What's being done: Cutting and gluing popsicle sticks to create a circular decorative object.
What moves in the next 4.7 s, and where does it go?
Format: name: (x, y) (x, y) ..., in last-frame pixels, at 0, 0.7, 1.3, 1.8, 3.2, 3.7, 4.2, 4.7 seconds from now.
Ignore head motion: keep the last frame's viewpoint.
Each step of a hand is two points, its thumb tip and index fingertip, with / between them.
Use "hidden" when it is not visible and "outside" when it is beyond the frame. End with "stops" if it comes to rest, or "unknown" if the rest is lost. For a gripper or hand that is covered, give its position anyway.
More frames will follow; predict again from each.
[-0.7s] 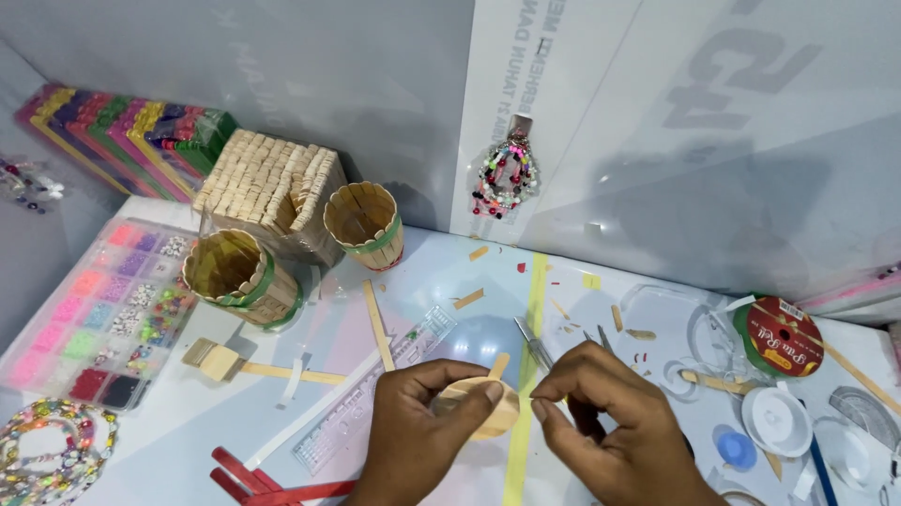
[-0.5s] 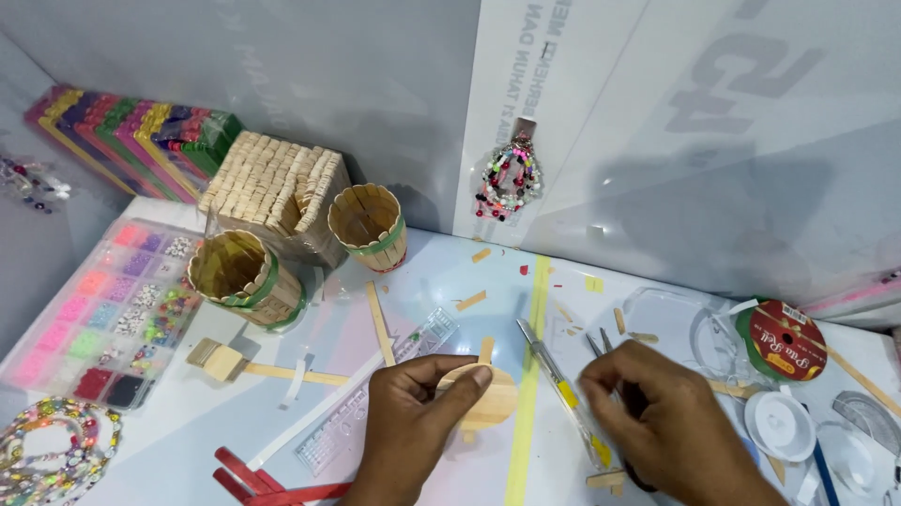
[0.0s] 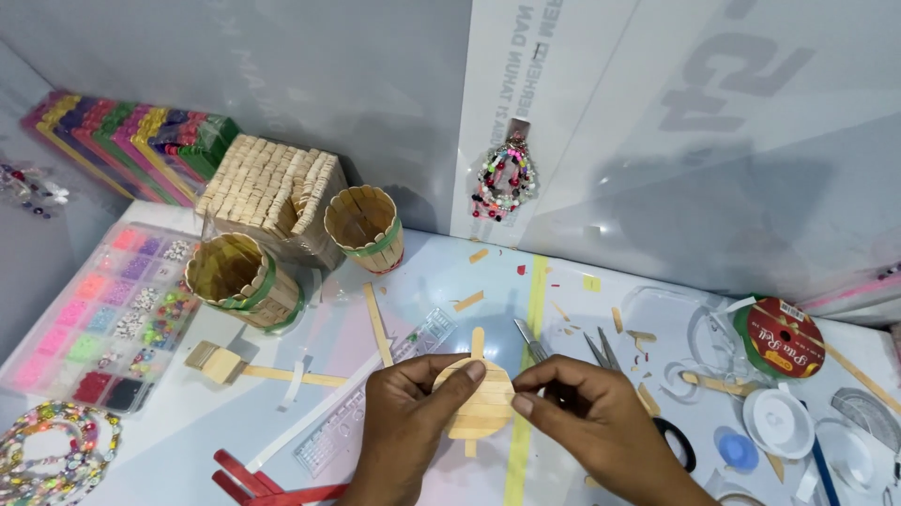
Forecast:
round popsicle-stick disc with cross stick: (474, 399) (510, 406) (524, 396) (481, 382) (507, 423) stops
black-handled scissors: (611, 364) (611, 364) (611, 364) (623, 378) (578, 452) (566, 453) stops
left hand: (482, 368)/(486, 364) (517, 433)/(540, 451) (498, 438)/(448, 334) (502, 395)/(508, 388) (535, 431)/(537, 420) (542, 438)/(539, 423) stops
right hand: (517, 401)/(512, 398) (575, 388)/(556, 398) (561, 390)/(563, 406) (620, 417)/(613, 389) outside/(550, 469) outside/(545, 467) stops

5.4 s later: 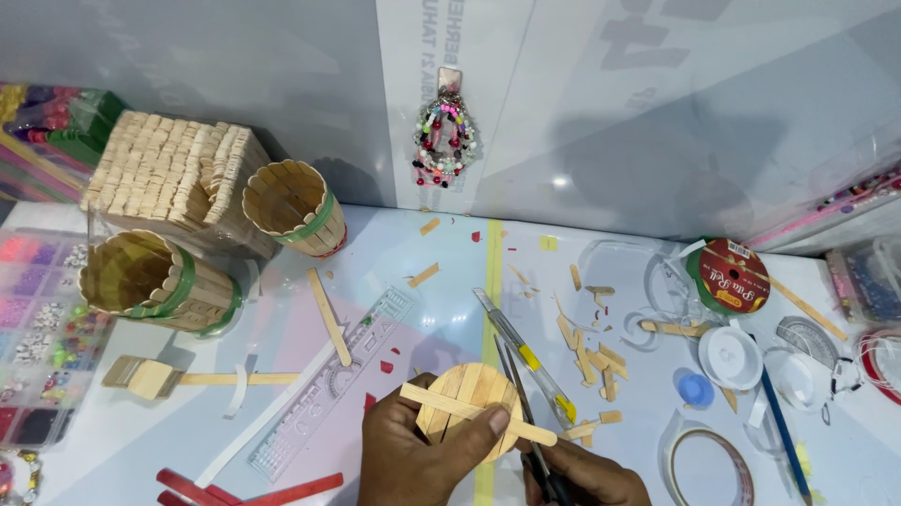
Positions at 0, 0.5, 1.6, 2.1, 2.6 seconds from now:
right hand: (528, 490)/(515, 433) (533, 488)/(517, 428) (540, 488)/(518, 423) (543, 487)/(521, 423) (545, 496)/(527, 429)

